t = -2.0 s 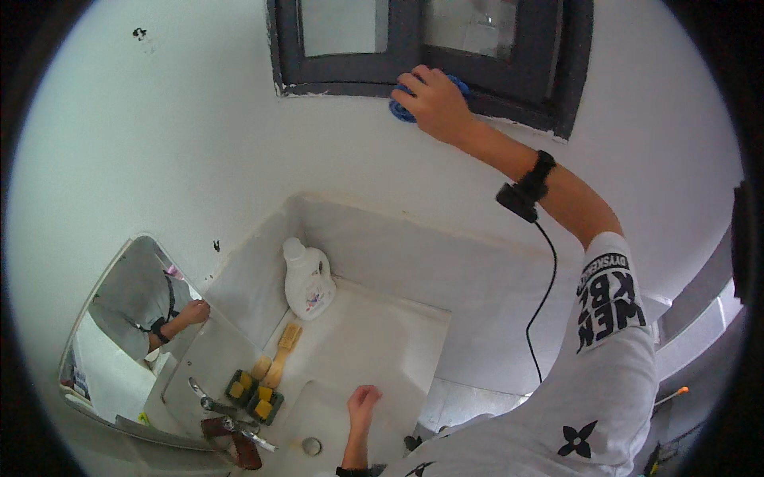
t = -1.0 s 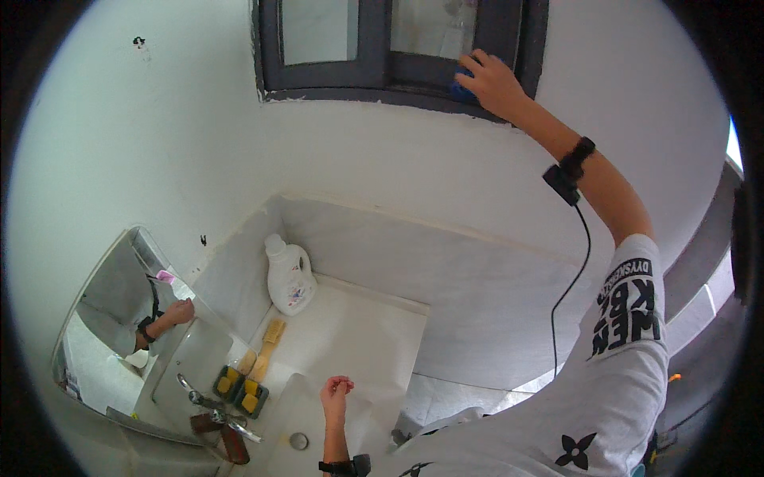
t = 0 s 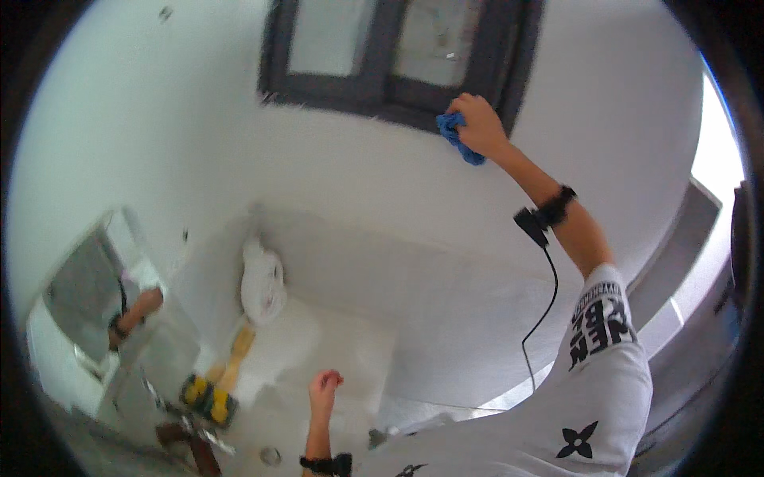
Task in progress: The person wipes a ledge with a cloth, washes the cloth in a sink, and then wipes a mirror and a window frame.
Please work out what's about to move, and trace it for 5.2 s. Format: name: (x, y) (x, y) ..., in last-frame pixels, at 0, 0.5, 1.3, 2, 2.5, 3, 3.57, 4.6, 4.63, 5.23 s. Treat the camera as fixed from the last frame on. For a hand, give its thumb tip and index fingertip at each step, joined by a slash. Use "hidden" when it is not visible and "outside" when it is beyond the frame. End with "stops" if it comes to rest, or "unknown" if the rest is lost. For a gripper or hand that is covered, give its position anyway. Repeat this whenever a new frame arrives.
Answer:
blue cloth: (458, 136) (320, 401) (289, 462) (278, 459) (277, 464) (287, 470) outside (290, 476) (293, 472) outside
chrome faucet handle: (189, 422) (189, 422) (204, 434) (189, 419) stops
left hand: (334, 372)/(338, 372) (290, 409)/(305, 383) (285, 464)/(274, 464) (271, 466)/(266, 455) outside/(257, 471) outside/(255, 468) outside outside outside outside
right hand: (459, 128)/(452, 112) (316, 356)/(293, 363) (192, 428)/(187, 415) (200, 425)/(188, 412) (274, 446)/(264, 445) (304, 458)/(301, 455) (291, 446)/(281, 435) (310, 452)/(304, 442) (318, 457)/(312, 447) (306, 465)/(304, 451)

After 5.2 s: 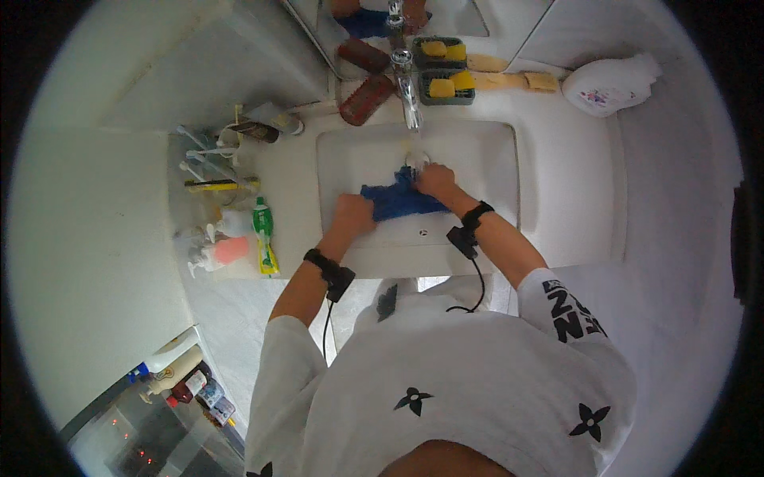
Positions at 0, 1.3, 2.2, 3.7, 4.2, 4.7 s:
blue cloth: (400, 198) (411, 171) (415, 164) (412, 184) stops
left hand: (364, 225)/(364, 212) (402, 181)/(410, 150) (437, 185)/(405, 129) (424, 165)/(436, 169) (430, 221)/(427, 225) (423, 169)/(434, 174)
right hand: (414, 183)/(426, 175) (414, 66)/(417, 54) (439, 138)/(406, 144) (400, 203)/(397, 196) (406, 250)/(403, 246) (421, 222)/(419, 220)

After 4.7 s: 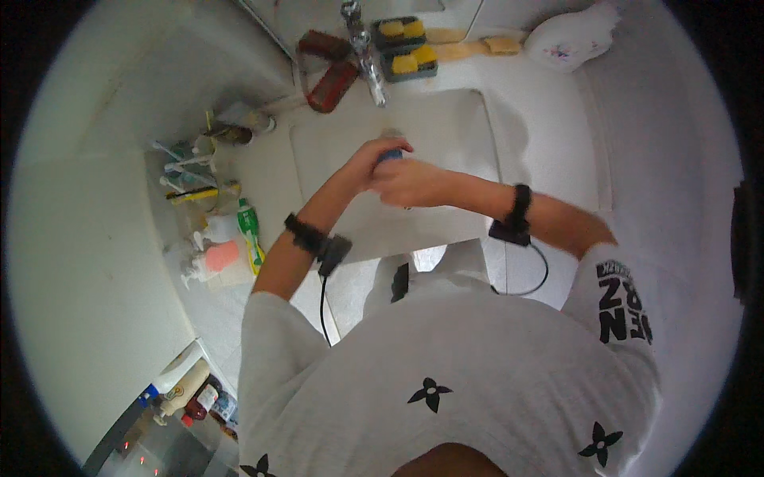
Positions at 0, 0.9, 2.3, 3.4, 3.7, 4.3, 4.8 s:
blue cloth: (392, 155) (517, 200) (414, 308) (359, 336) (350, 343) (366, 298) (387, 289)
left hand: (399, 142)/(411, 146) (479, 221)/(479, 185) (380, 322)/(377, 273) (318, 326)/(316, 279) (321, 343)/(315, 287) (326, 330)/(324, 280) (296, 294)/(300, 268)
right hand: (406, 194)/(403, 193) (596, 147)/(596, 119) (465, 310)/(446, 282) (422, 279)/(424, 295) (408, 260)/(401, 265) (417, 249)/(424, 252) (477, 241)/(470, 233)

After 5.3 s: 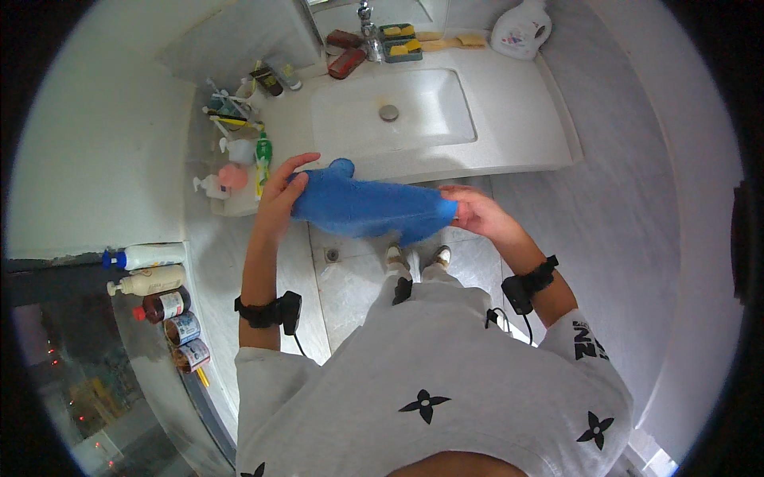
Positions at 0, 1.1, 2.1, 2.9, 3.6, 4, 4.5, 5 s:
blue cloth: (370, 206) (405, 206) (451, 138) (392, 81) (391, 177) (391, 177) hidden hidden
left hand: (307, 175)/(314, 157) (320, 200)/(322, 193) (400, 150)/(407, 154) (303, 94)/(296, 86) (371, 250)/(375, 250) (464, 314)/(465, 312) (507, 469)/(504, 469) (556, 475)/outside
right hand: (448, 191)/(436, 193) (479, 183)/(475, 164) (497, 118)/(483, 86) (486, 80)/(478, 71) (519, 318)/(514, 314) (484, 465)/(490, 452) (512, 464)/(513, 457) (564, 466)/(560, 464)

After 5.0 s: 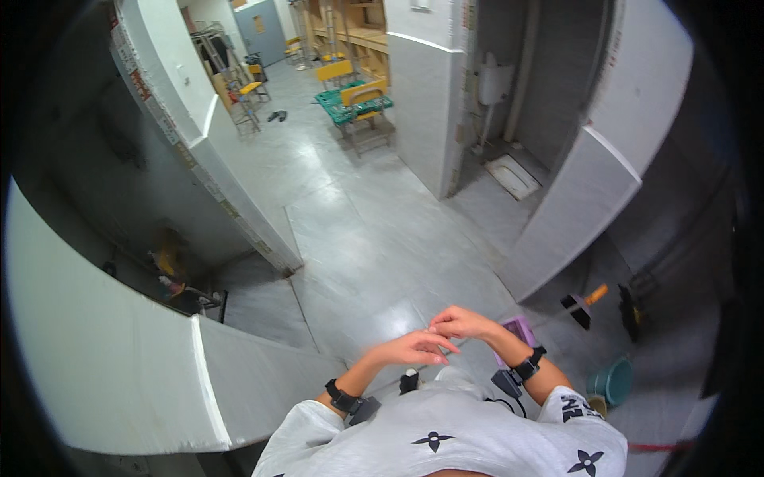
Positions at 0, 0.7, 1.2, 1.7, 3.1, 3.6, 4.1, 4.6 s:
gray door with red-and-white tape: hidden (547, 125) (547, 125) (599, 139) (528, 99) (526, 108) (524, 118) (505, 131)
left hand: (439, 360)/(455, 351) (435, 187)/(446, 185) (440, 78)/(446, 66) (464, 40)/(461, 39) (369, 162)/(369, 162) (371, 152)/(373, 152) (371, 111)/(374, 112) (343, 116)/(345, 117)
right hand: (432, 330)/(432, 339) (426, 175)/(427, 183) (495, 126)/(492, 131) (578, 118)/(577, 120) (488, 87)/(490, 87) (502, 101)/(504, 102) (509, 114)/(514, 112) (475, 152)/(475, 151)

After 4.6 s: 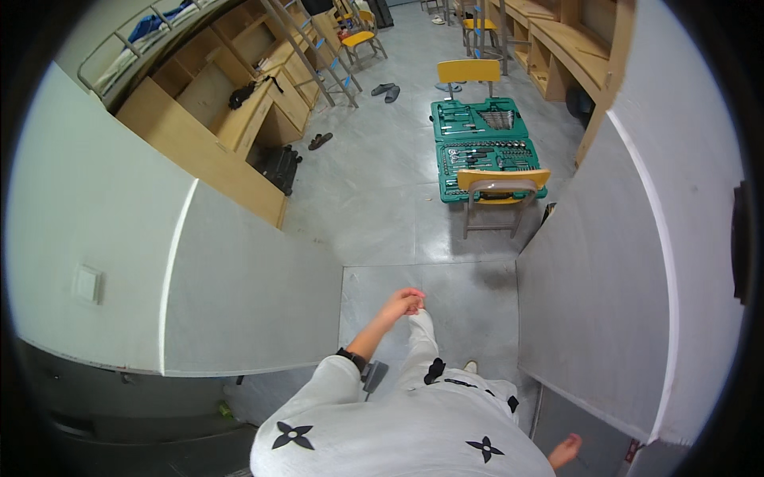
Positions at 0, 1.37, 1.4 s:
left hand: (414, 298)/(420, 296) (330, 113)/(330, 114) (330, 111)/(330, 113)
right hand: (562, 436)/(563, 433) (421, 97)/(419, 99) (422, 95)/(420, 97)

